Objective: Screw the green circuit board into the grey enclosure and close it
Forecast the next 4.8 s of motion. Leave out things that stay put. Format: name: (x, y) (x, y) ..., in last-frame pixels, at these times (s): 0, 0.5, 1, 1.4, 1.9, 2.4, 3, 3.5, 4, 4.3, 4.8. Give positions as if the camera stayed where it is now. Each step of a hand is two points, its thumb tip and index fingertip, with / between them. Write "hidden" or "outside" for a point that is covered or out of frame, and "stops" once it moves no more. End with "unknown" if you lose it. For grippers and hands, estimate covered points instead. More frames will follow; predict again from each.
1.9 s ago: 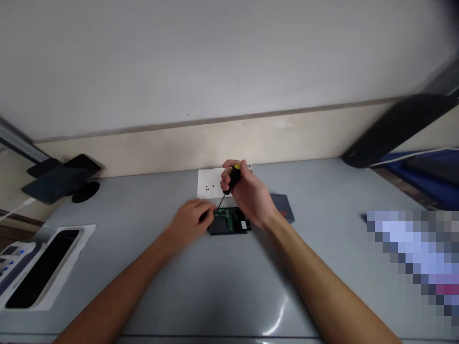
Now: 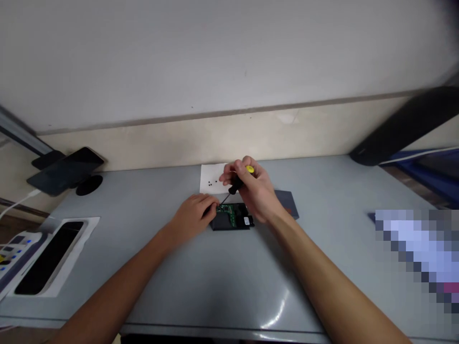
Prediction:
black and yellow screwdriver: (236, 185) (232, 182) (235, 181) (235, 185) (236, 186) (232, 183) (237, 186) (295, 158) (300, 210) (275, 223) (253, 221)
grey enclosure lid: (286, 204) (286, 204) (286, 204) (286, 204) (286, 204) (286, 204) (286, 204) (286, 204) (272, 211) (250, 219) (232, 215)
left hand: (214, 205)/(220, 208) (213, 205)/(219, 208) (215, 205)/(220, 208) (214, 205)/(220, 209) (214, 205)/(220, 208) (214, 205)/(220, 208) (214, 205)/(219, 209) (218, 208)/(222, 202) (222, 232)/(229, 203) (224, 233)/(229, 201) (219, 237)/(224, 193)
right hand: (238, 161)/(243, 174) (243, 157)/(233, 166) (248, 153)/(234, 165) (245, 154)/(239, 168) (240, 159)/(246, 174) (236, 161)/(237, 174) (241, 158)/(244, 172) (271, 154)/(268, 147) (281, 215)/(274, 205) (260, 237)/(252, 218) (241, 234)/(234, 216)

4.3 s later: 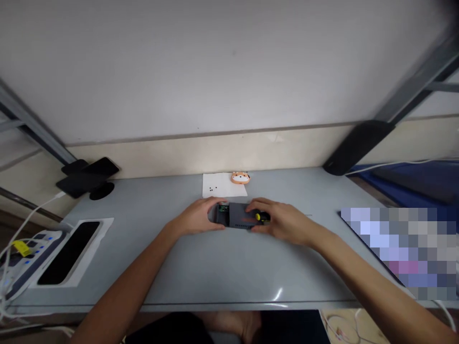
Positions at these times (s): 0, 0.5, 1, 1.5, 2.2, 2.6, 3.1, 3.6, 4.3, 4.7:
black and yellow screwdriver: (263, 218) (245, 217) (261, 169) (238, 183) (246, 183) (242, 187) (243, 186) (234, 185) (249, 184) (247, 187)
grey enclosure base with green circuit board: (225, 214) (228, 218) (233, 215) (228, 207) (227, 205) (228, 206) (228, 205) (229, 205) (211, 205) (218, 207)
grey enclosure lid: (243, 215) (228, 213) (232, 209) (227, 198) (227, 196) (227, 196) (227, 196) (228, 196) (212, 196) (219, 199)
small black screw: (216, 187) (216, 187) (216, 187) (216, 187) (217, 196) (215, 203) (215, 200) hidden hidden hidden
small black screw: (212, 190) (212, 190) (212, 190) (212, 190) (212, 190) (212, 190) (212, 190) (212, 190) (226, 197) (223, 202)
left hand: (222, 229)/(226, 202) (218, 233)/(221, 196) (224, 224)/(222, 208) (214, 202)/(219, 199) (216, 208)/(213, 195) (216, 208)/(216, 198) (213, 206)/(215, 206) (215, 206)/(219, 205) (200, 202)/(209, 195) (216, 206)/(223, 198)
right hand: (251, 229)/(245, 215) (236, 228)/(231, 214) (278, 153)/(260, 164) (245, 172)/(239, 183) (257, 165)/(249, 178) (249, 170)/(244, 183) (251, 170)/(246, 182) (240, 175)/(236, 183) (256, 168)/(253, 180) (252, 171)/(250, 183)

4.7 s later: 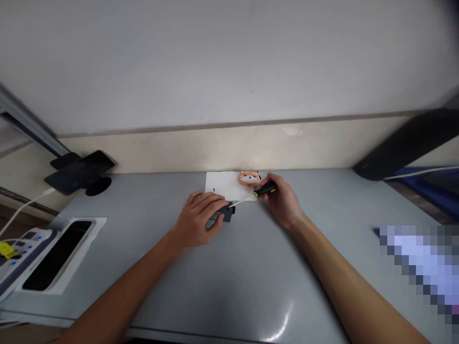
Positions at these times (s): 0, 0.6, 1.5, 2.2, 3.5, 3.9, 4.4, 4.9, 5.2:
black and yellow screwdriver: (260, 192) (259, 192) (241, 187) (256, 178) (266, 175) (269, 183) (259, 194) (259, 194) (261, 188)
grey enclosure base with green circuit board: (223, 215) (223, 215) (236, 226) (231, 215) (245, 220) (239, 215) stops
grey enclosure lid: (224, 208) (225, 209) (237, 222) (231, 203) (246, 228) (239, 219) stops
small black screw: (214, 189) (214, 189) (214, 189) (227, 174) (230, 172) (229, 191) (223, 208) (224, 209) hidden
left hand: (221, 214)/(230, 205) (222, 212)/(228, 209) (232, 229)/(242, 224) (221, 211)/(224, 203) (234, 232)/(233, 215) (226, 209)/(227, 219) (219, 215)/(225, 206) (221, 221)/(228, 212) (224, 227)/(228, 220)
right hand: (267, 173)/(265, 187) (266, 174)/(263, 187) (248, 180)/(243, 186) (270, 170)/(259, 177) (286, 165)/(273, 174) (285, 170)/(277, 179) (269, 177)/(262, 188) stops

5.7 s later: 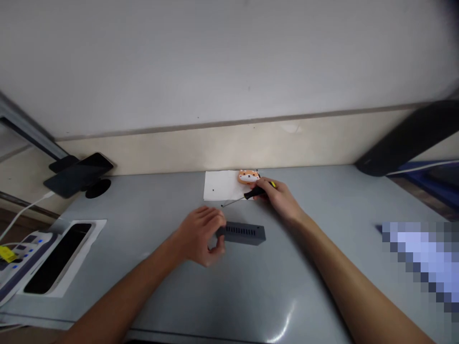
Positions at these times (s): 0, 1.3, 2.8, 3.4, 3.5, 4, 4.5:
black and yellow screwdriver: (250, 194) (266, 188) (274, 182) (240, 188) (240, 189) (263, 179) (260, 186)
grey enclosure base with green circuit board: (242, 231) (228, 215) (239, 230) (239, 234) (240, 236) (240, 230) (232, 212)
grey enclosure lid: (242, 236) (228, 218) (239, 226) (239, 231) (240, 233) (239, 223) (232, 202)
small black screw: (213, 190) (213, 190) (213, 190) (213, 190) (213, 191) (227, 181) (219, 200)
left hand: (219, 238)/(226, 232) (224, 222)/(234, 210) (224, 216)/(225, 217) (232, 266)/(240, 222) (230, 258)/(241, 223) (233, 244)/(235, 218) (217, 204)/(225, 201)
right hand: (255, 180)/(250, 189) (274, 170)/(269, 180) (286, 166)/(280, 176) (249, 179)/(243, 188) (250, 178)/(243, 188) (278, 167)/(270, 175) (271, 172)/(265, 180)

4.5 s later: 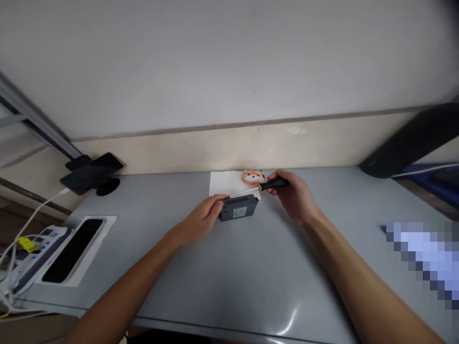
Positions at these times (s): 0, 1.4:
black and yellow screwdriver: (265, 185) (284, 178)
left hand: (223, 202)/(231, 199) (225, 212)/(228, 209)
right hand: (276, 172)/(270, 180) (295, 169)/(293, 174)

